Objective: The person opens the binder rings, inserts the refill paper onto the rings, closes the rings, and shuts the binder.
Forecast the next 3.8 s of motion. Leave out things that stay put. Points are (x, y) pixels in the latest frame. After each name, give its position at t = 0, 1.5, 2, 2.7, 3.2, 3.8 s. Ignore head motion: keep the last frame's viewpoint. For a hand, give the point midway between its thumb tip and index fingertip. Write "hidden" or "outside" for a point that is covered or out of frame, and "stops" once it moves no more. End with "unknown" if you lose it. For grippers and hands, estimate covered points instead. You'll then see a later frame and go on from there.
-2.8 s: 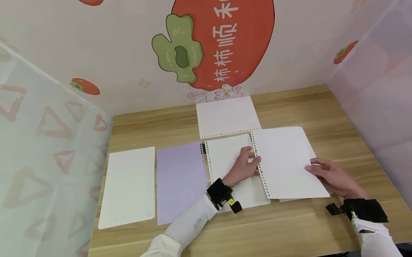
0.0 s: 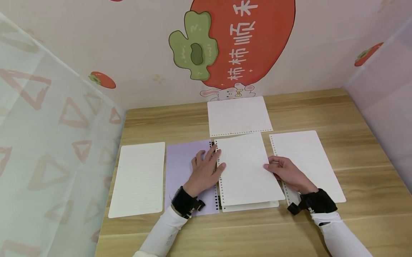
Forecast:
left hand: (219, 157) (224, 207) (236, 196) (285, 193) stops
right hand: (263, 169) (269, 165) (281, 161) (317, 164) (320, 167) (323, 165)

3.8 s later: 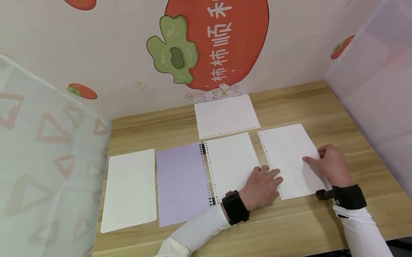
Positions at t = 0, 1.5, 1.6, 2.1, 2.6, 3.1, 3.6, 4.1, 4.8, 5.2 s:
white punched refill sheet: (293, 161) (296, 159) (297, 159) (288, 158) (263, 164) (244, 167) (237, 169) stops
left hand: (277, 187) (278, 187) (277, 184) (251, 154) (232, 153) (215, 156) (201, 155) (207, 157) stops
right hand: (310, 157) (315, 163) (314, 164) (307, 163) (284, 164) (266, 175) (256, 176) stops

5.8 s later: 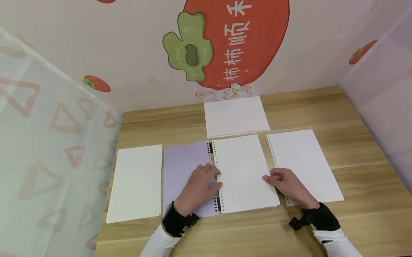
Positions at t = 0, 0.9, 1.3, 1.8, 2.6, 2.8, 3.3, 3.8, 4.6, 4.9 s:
white punched refill sheet: (303, 166) (303, 166) (303, 166) (303, 166) (303, 166) (303, 166) (303, 166) (308, 168) (304, 162) (292, 165)
left hand: (218, 180) (224, 211) (224, 210) (245, 191) (278, 188) (278, 187) (278, 187) (278, 188) (270, 168) (258, 158)
right hand: (264, 181) (278, 174) (289, 169) (306, 165) (329, 161) (330, 160) (331, 160) (327, 165) (319, 171) (305, 172)

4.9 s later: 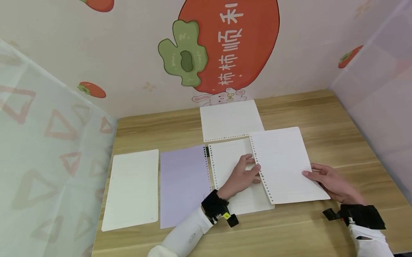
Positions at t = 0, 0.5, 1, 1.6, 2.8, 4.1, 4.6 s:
white punched refill sheet: (286, 166) (263, 171) (250, 171) (241, 173) (242, 175) (241, 176) (242, 178)
left hand: (254, 160) (235, 160) (220, 160) (207, 160) (214, 161) (224, 210) (223, 211)
right hand: (300, 173) (278, 175) (266, 176) (257, 179) (256, 180) (261, 181) (267, 173)

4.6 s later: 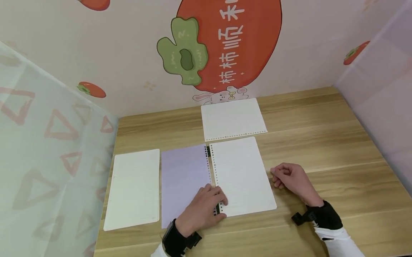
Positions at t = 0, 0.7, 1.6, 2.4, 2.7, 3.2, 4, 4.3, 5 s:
white punched refill sheet: (233, 119) (234, 120) (247, 119) (270, 120) (284, 124) (297, 142) (304, 158) (305, 162) (305, 165)
left hand: (224, 212) (228, 142) (241, 141) (260, 142) (271, 144) (277, 152) (285, 168) (289, 177) (290, 182)
right hand: (269, 173) (247, 137) (260, 138) (281, 143) (288, 152) (294, 158) (299, 165) (300, 169) (326, 164)

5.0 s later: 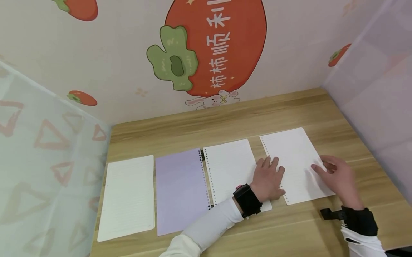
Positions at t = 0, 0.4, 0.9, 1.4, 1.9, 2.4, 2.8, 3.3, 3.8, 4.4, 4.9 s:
white punched refill sheet: (296, 165) (296, 165) (297, 164) (297, 165) (300, 167) (301, 162) (287, 165) (263, 173) (242, 172) (236, 176) (237, 176)
left hand: (282, 181) (280, 181) (280, 180) (282, 171) (278, 168) (268, 153) (260, 157) (237, 161) (212, 164) (203, 169) (207, 163)
right hand: (315, 163) (320, 161) (323, 169) (324, 170) (326, 169) (325, 171) (313, 173) (282, 171) (258, 169) (250, 172) (251, 172)

